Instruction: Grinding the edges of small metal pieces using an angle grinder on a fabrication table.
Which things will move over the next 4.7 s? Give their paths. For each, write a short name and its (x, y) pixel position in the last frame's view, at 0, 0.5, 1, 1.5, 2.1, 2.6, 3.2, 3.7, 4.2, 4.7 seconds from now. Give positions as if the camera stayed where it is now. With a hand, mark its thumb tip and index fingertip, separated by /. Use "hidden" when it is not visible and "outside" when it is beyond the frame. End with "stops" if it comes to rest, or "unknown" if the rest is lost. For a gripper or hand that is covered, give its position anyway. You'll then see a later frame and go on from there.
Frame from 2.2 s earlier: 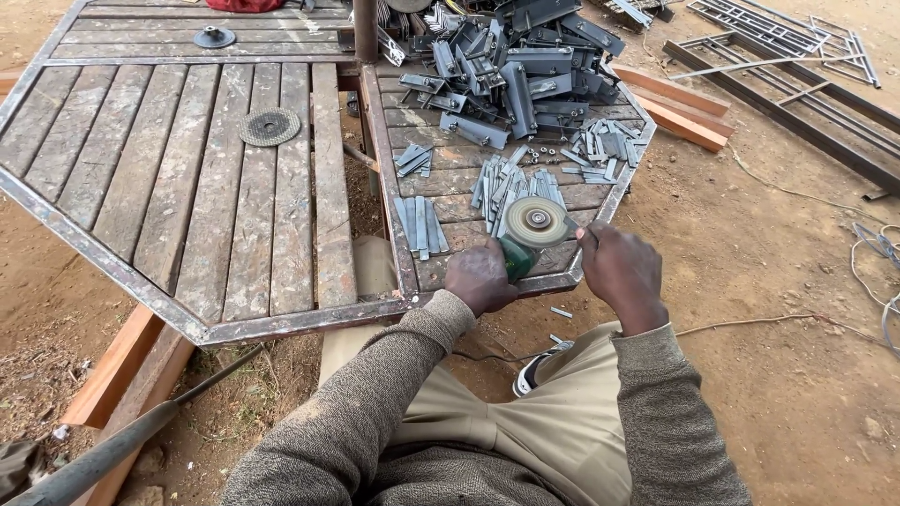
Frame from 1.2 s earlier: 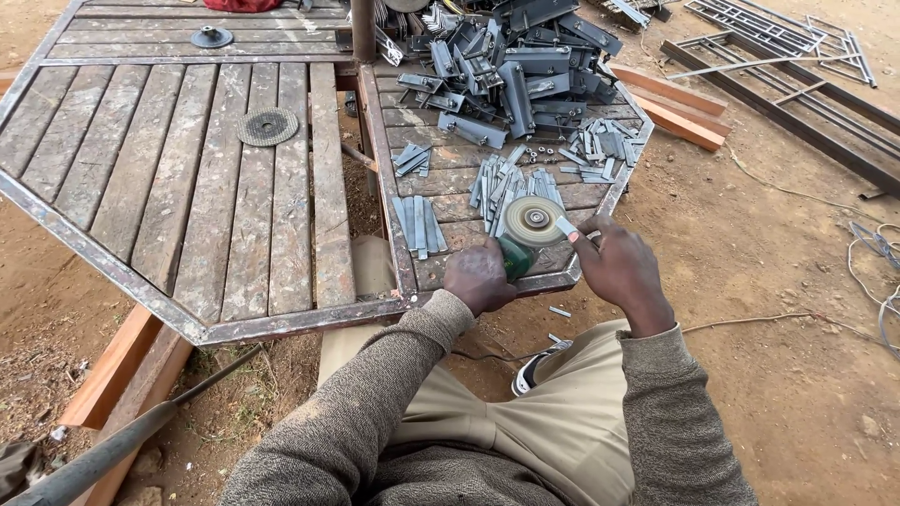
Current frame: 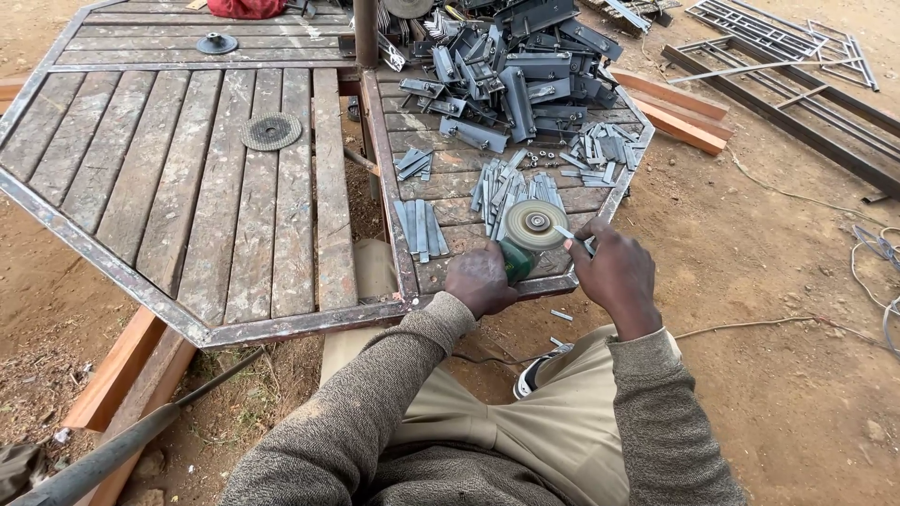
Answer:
long flat metal strip: (577, 240) (589, 223) (591, 225) (571, 235) (604, 233) (604, 226) (600, 227) (604, 221) (590, 215) (595, 221)
right hand: (571, 247)/(577, 243) (587, 225)/(588, 231) (591, 216)/(601, 202) (571, 232)/(566, 230) (614, 229)/(628, 228) (623, 227)/(644, 232) (615, 216)/(632, 218) (615, 210)/(630, 214) (596, 205)/(605, 210) (600, 211)/(608, 216)

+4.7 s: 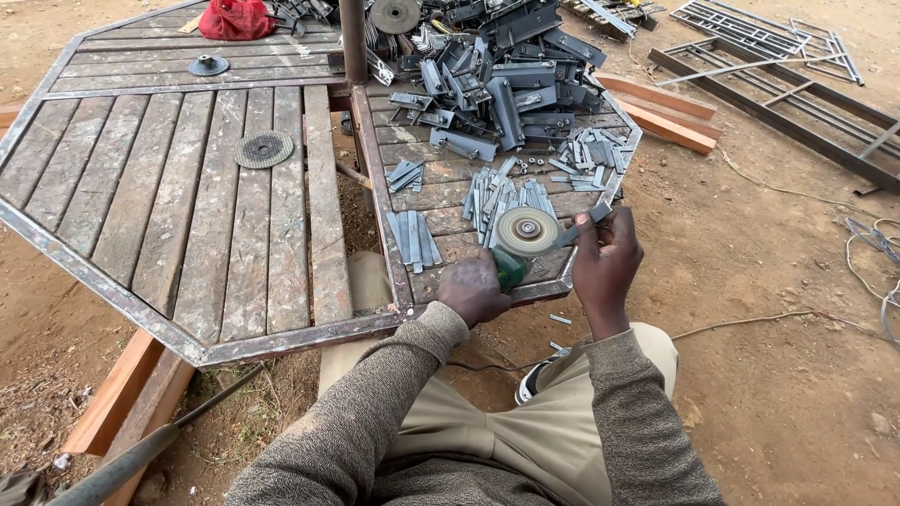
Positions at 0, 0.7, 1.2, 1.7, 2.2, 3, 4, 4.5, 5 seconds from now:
long flat metal strip: (582, 225) (608, 232) (597, 232) (583, 240) (586, 250) (414, 239) hidden hidden hidden
right hand: (587, 215)/(595, 220) (618, 222)/(620, 236) (606, 224)/(598, 229) (581, 234)/(572, 250) (590, 246)/(583, 241) (419, 228)/(415, 220) (572, 200)/(572, 197) (544, 220)/(546, 219) (569, 207)/(576, 200)

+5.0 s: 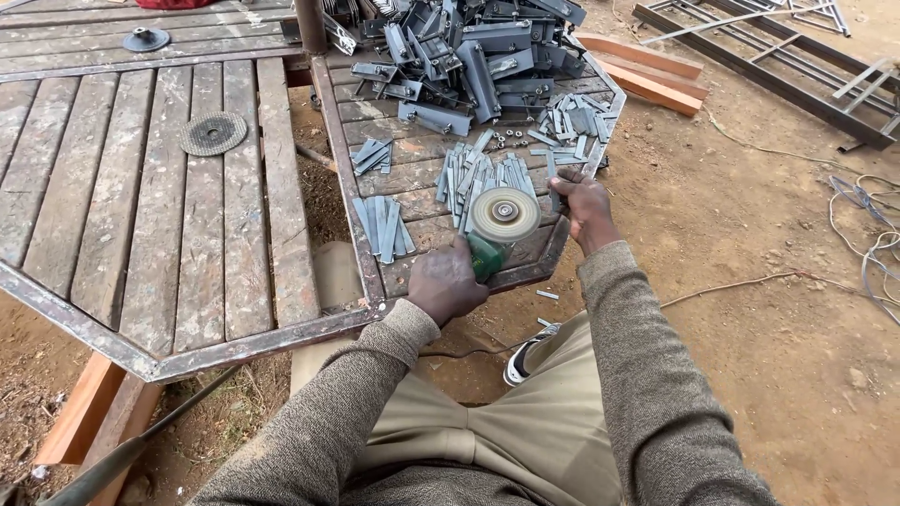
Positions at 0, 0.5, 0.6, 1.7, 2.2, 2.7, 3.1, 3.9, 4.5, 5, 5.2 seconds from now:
long flat metal strip: (553, 183) (567, 203) (561, 213) (574, 228) (575, 224) (586, 225) (569, 227) (556, 240) (606, 235) (575, 236) (562, 231)
right hand: (550, 183)/(557, 175) (563, 201)/(564, 197) (551, 210)/(548, 206) (580, 220)/(582, 222) (579, 220)/(578, 226) (593, 220)/(587, 216) (571, 222)/(559, 219) (550, 230)/(546, 221) (602, 224)/(592, 221) (589, 234)/(583, 223) (573, 232)/(568, 220)

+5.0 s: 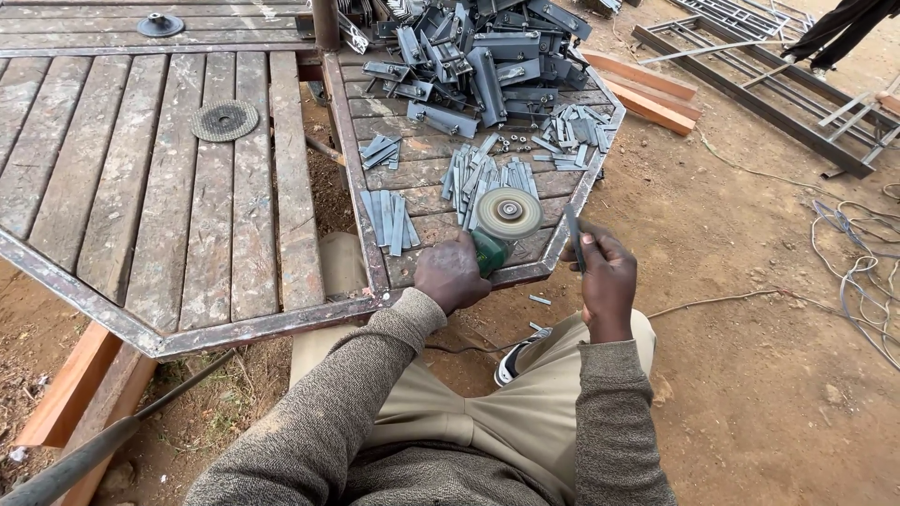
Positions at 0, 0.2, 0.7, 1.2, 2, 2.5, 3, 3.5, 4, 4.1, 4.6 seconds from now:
long flat metal strip: (575, 238) (562, 232) (549, 229) (552, 231) (553, 242) (543, 233) stops
right hand: (589, 235)/(582, 225) (573, 234)/(569, 222) (553, 232)/(549, 233) (550, 239)/(547, 235) (556, 247)/(557, 247) (550, 236)/(548, 238) (552, 231)/(551, 231) (547, 236)/(548, 235) (549, 237)/(543, 235) (548, 240)/(542, 241) (557, 239)/(551, 232)

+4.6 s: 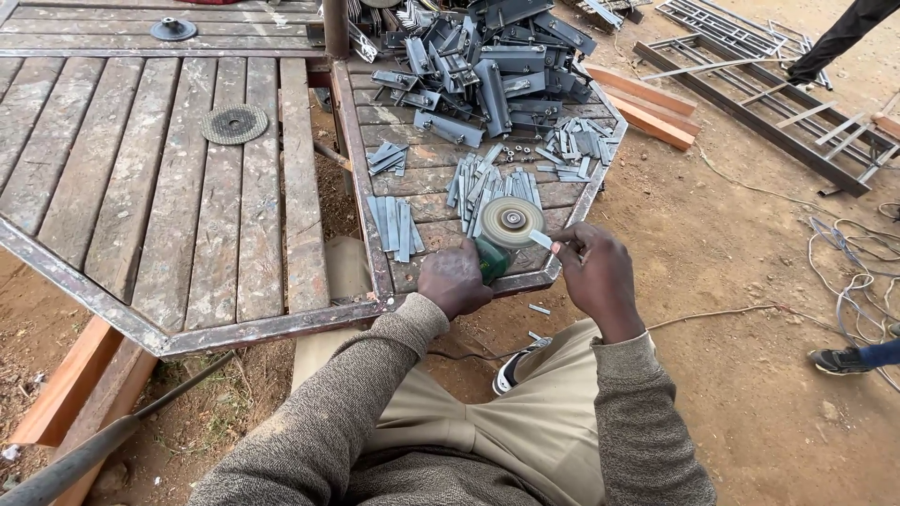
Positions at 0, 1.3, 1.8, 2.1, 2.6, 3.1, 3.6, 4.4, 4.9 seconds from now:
long flat metal strip: (548, 243) (447, 228) (410, 224) stops
left hand: (490, 289)/(466, 259) (488, 278)/(479, 280) (476, 276)/(467, 283) (480, 274)/(471, 281) (497, 291)/(471, 253) (495, 290)/(475, 252) (489, 291)/(472, 242) (492, 297)/(475, 272) (494, 296)/(475, 266)
right hand: (560, 248)/(554, 241) (448, 217)/(451, 217) (414, 213)/(416, 205) (412, 218)/(415, 210) (524, 201)/(519, 198) (589, 177)/(581, 171) (576, 180)/(558, 161) (578, 186)/(560, 177) (563, 187)/(564, 180)

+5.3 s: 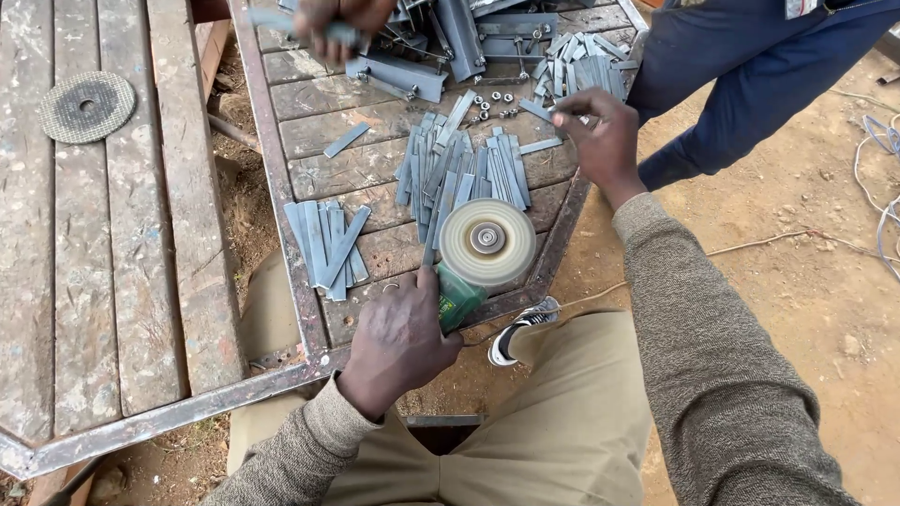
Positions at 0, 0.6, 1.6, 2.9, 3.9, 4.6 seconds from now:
short flat metal strip: (572, 115) (548, 195) (591, 216) (540, 277) (539, 251) (538, 277)
left hand: (453, 341)/(426, 295) (457, 337)/(428, 289) (458, 326)/(430, 281) (465, 314)/(431, 278) stops
right hand: (548, 119)/(552, 110) (564, 177)/(569, 170) (601, 226)/(613, 223) (522, 277)/(524, 271) (545, 255)/(555, 251) (546, 282)/(548, 275)

